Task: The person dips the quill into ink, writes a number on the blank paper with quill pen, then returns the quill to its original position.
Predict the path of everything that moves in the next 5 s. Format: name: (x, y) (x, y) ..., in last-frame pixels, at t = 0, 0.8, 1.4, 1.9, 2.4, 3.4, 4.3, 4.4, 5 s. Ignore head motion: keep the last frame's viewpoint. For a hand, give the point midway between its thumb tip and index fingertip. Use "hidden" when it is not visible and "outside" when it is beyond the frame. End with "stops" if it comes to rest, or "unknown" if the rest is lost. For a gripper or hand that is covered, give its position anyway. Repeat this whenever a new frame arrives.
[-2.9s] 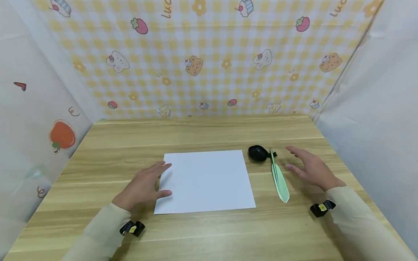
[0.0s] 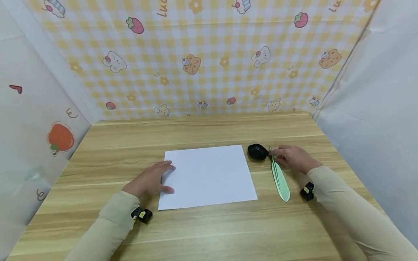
green feather quill pen: (279, 177) (278, 177) (278, 178) (278, 177) (279, 177) (276, 174) (278, 158) (278, 154) (284, 138)
right hand: (272, 158) (271, 161) (271, 161) (272, 160) (275, 160) (276, 156) (279, 150) (279, 149) (275, 147)

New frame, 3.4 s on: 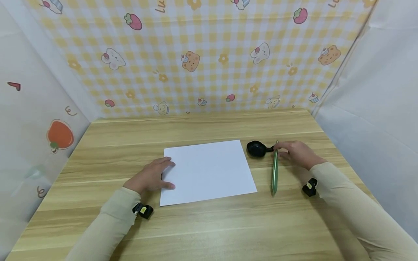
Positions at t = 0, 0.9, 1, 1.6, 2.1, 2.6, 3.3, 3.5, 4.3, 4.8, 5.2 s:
green feather quill pen: (275, 170) (277, 155) (277, 151) (283, 135) (298, 129) (306, 138) (298, 141) (295, 140) (289, 140) stops
right hand: (275, 153) (278, 147) (278, 146) (274, 143) (277, 139) (279, 138) (271, 141) (269, 142) stops

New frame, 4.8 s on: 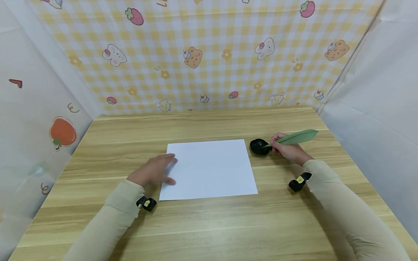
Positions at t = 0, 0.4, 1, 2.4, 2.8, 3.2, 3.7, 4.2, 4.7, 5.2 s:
green feather quill pen: (293, 138) (295, 138) (293, 134) (262, 134) (254, 135) (246, 135) (240, 136) (234, 137) (230, 138) (228, 138)
right hand: (270, 143) (271, 141) (267, 137) (240, 138) (233, 139) (226, 140) (219, 141) (212, 143) stops

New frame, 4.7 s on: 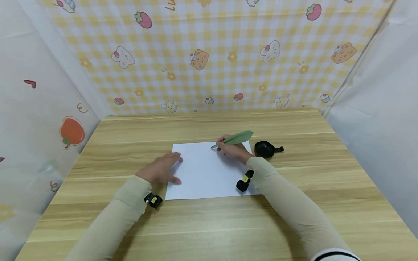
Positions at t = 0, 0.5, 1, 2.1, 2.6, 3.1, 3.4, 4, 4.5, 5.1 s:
green feather quill pen: (235, 139) (233, 139) (232, 141) (230, 145) (229, 149) (230, 153) (230, 157) (232, 165) (238, 171) (249, 173)
right hand: (214, 144) (215, 143) (215, 144) (212, 148) (211, 152) (211, 158) (210, 162) (212, 170) (217, 176) (227, 180)

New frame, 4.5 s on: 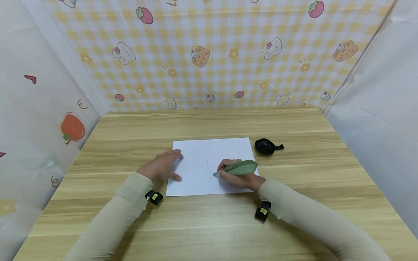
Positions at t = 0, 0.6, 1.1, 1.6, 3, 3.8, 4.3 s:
green feather quill pen: (238, 168) (249, 171) (250, 161) (241, 152) (230, 159) (234, 154) (238, 152)
right hand: (218, 173) (228, 177) (230, 167) (223, 158) (212, 164) (213, 161) (214, 158)

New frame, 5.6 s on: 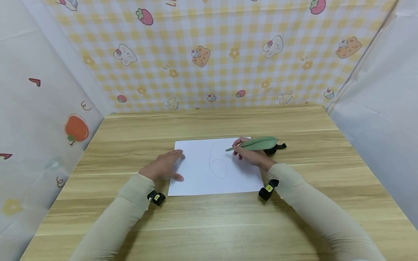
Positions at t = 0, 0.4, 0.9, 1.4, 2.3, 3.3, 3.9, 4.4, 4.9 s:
green feather quill pen: (255, 144) (263, 143) (274, 143) (282, 141) (295, 152) (294, 162) (293, 164) (289, 168) (285, 169)
right hand: (231, 147) (239, 144) (250, 140) (260, 136) (280, 143) (286, 149) (286, 150) (282, 152) (281, 153)

